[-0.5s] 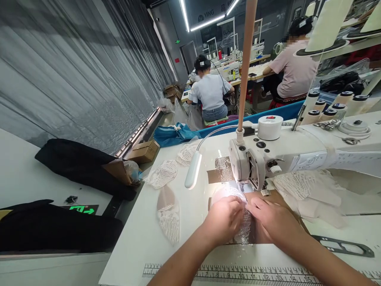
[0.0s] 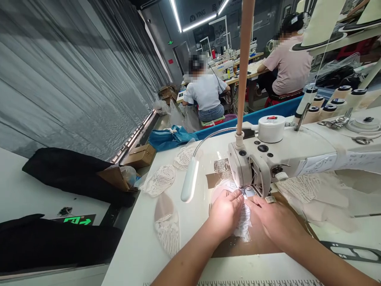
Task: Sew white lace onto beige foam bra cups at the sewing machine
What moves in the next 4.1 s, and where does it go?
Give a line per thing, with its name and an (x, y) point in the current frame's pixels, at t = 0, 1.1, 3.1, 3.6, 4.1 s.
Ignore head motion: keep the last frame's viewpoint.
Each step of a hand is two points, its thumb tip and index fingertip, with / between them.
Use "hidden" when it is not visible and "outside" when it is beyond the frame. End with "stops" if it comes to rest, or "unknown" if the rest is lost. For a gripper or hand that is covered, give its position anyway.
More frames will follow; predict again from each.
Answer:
beige bra cup with white lace: (236, 208) (225, 203) (168, 223) stops
beige bra cup with white lace: (167, 222) (167, 222) outside outside (234, 266)
left hand: (243, 203)/(247, 199) (234, 208)/(233, 194) outside outside/(221, 253) outside/(240, 278)
right hand: (265, 210)/(247, 202) (261, 211)/(246, 203) outside outside outside/(244, 227)

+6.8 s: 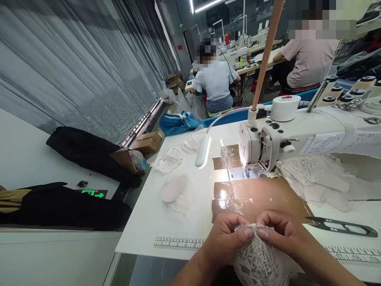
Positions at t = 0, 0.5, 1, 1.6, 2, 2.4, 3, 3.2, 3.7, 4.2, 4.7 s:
beige bra cup with white lace: (260, 257) (216, 184) (240, 191) (233, 175) (232, 175) (232, 175) (246, 216) (247, 210) (240, 200) (238, 193) (238, 196)
left hand: (253, 230)/(249, 237) (224, 178)/(224, 190) (252, 195)/(253, 203) (242, 184)/(250, 179) (243, 181)/(248, 175) (236, 182)/(243, 171) (246, 201)/(252, 193) (246, 198)/(251, 184) (239, 190)/(248, 177) (243, 195)/(242, 195) (240, 194)/(242, 193)
right hand: (254, 229)/(262, 237) (279, 194)/(274, 197) (265, 199)/(255, 198) (265, 189)/(248, 182) (268, 195)/(249, 184) (265, 192)/(249, 187) (261, 194)/(248, 191) (263, 191)/(251, 188) (264, 188)/(250, 184) (268, 190)/(256, 188) (267, 203)/(255, 203)

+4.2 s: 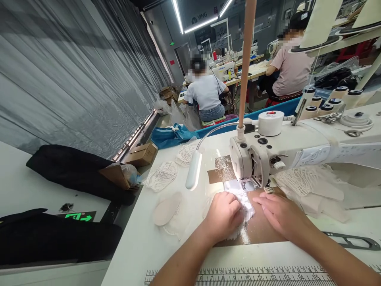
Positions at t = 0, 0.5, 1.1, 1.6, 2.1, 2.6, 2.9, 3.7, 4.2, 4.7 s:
beige bra cup with white lace: (236, 210) (236, 213) (235, 209) (235, 209) (234, 209) (230, 199) (226, 191) (229, 205) (235, 212) (234, 210)
left hand: (241, 212)/(240, 211) (238, 211)/(240, 210) (242, 219)/(252, 213) (245, 218)/(253, 214) (240, 219)/(248, 206) (235, 207)/(245, 195) (238, 198)/(245, 194) (234, 198)/(233, 196) (243, 201)/(246, 196) (240, 204)/(244, 199)
right hand: (267, 205)/(254, 202) (267, 218)/(254, 220) (268, 219)/(261, 226) (267, 217)/(254, 217) (265, 216)/(259, 221) (260, 207)/(252, 209) (260, 200)/(245, 194) (259, 203)/(244, 199) (260, 206)/(248, 206) (259, 220)/(249, 221)

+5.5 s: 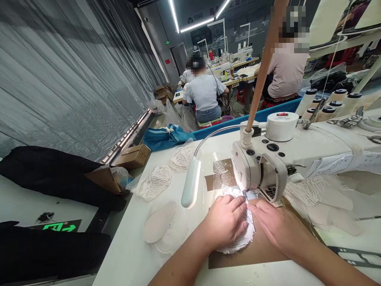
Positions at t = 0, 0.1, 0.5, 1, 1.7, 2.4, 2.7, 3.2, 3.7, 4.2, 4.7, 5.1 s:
beige bra cup with white lace: (237, 221) (237, 219) (233, 208) (229, 203) stops
left hand: (248, 223)/(249, 206) (247, 220)/(250, 206) (241, 217)/(250, 204) (241, 210)/(248, 200) (239, 216)/(243, 212) (236, 217)/(235, 220) (235, 216)/(234, 218) (236, 216)/(235, 219) (244, 220)/(250, 213) (245, 218)/(249, 206) (239, 217)/(242, 216) (236, 222)/(243, 221)
right hand: (264, 215)/(248, 208) (264, 214)/(248, 207) (263, 214)/(247, 205) (264, 214)/(247, 205) (265, 216)/(250, 214) (262, 217)/(244, 209) (261, 219)/(242, 215) (263, 218)/(243, 211) (270, 222)/(249, 213) (266, 214)/(248, 205) (265, 221)/(246, 217) (271, 227)/(248, 222)

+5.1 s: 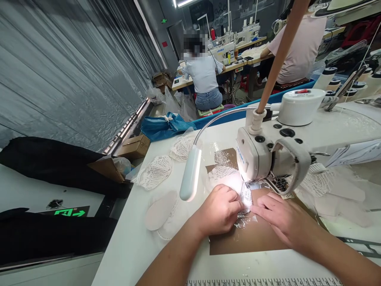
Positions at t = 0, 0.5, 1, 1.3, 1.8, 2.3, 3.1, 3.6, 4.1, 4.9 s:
beige bra cup with white lace: (164, 214) (164, 214) (164, 214) (164, 214) (164, 214) (164, 214) (164, 214) (164, 214) (183, 239) (244, 227)
beige bra cup with white lace: (231, 191) (230, 192) (228, 191) (228, 190) (229, 186) (228, 187) (222, 177) (211, 179) (208, 171) (208, 171)
left hand: (238, 211)/(245, 211) (238, 214)/(249, 208) (243, 207)/(250, 200) (241, 204)/(250, 194) (242, 200)/(245, 191) (246, 208)/(251, 200) (238, 193)/(239, 183) (222, 187)/(218, 175) (170, 233)/(171, 231) (242, 194)/(243, 199)
right hand: (273, 216)/(250, 211) (270, 214)/(251, 211) (273, 216)/(251, 209) (273, 213)/(251, 205) (274, 201)/(252, 189) (272, 208)/(249, 198) (268, 204)/(251, 197) unknown

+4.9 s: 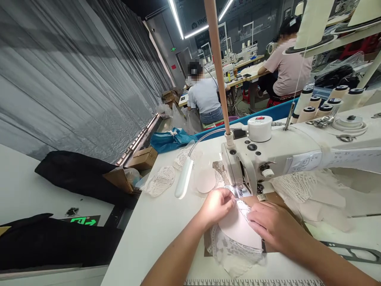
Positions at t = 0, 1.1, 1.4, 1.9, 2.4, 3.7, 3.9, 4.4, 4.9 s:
beige bra cup with white lace: (237, 232) (231, 222) (232, 219) (230, 217) (229, 215) stops
left hand: (234, 201)/(235, 206) (235, 213)/(240, 200) (237, 221)/(244, 209) (234, 216)/(239, 209) (231, 215)/(240, 210) (231, 214)/(241, 207) (231, 216)/(241, 208) (232, 217)/(242, 211) (233, 215)/(243, 205)
right hand: (253, 218)/(257, 229) (251, 207)/(244, 205) (258, 206)/(246, 202) (258, 212)/(248, 216) (257, 208)/(240, 202) (257, 216)/(243, 215) (256, 210)/(241, 206) (259, 209)/(240, 201) (261, 210)/(242, 202)

